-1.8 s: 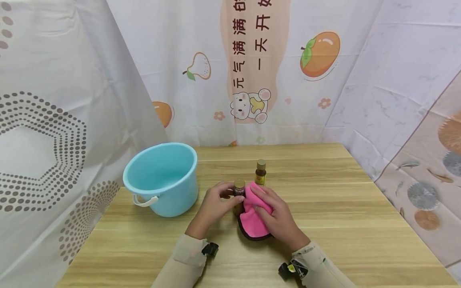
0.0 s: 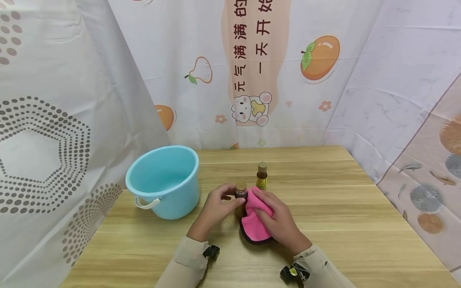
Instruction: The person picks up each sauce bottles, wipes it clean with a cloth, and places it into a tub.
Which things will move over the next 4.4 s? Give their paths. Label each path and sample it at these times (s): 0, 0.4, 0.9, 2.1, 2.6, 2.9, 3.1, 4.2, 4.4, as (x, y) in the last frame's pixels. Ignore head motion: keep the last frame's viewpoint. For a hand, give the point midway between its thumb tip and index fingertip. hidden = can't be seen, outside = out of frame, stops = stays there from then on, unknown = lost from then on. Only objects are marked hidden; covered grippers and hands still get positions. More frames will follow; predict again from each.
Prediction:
right hand: (252, 201) (253, 201) (253, 205) (253, 209) (254, 203) (253, 205) (253, 207) stops

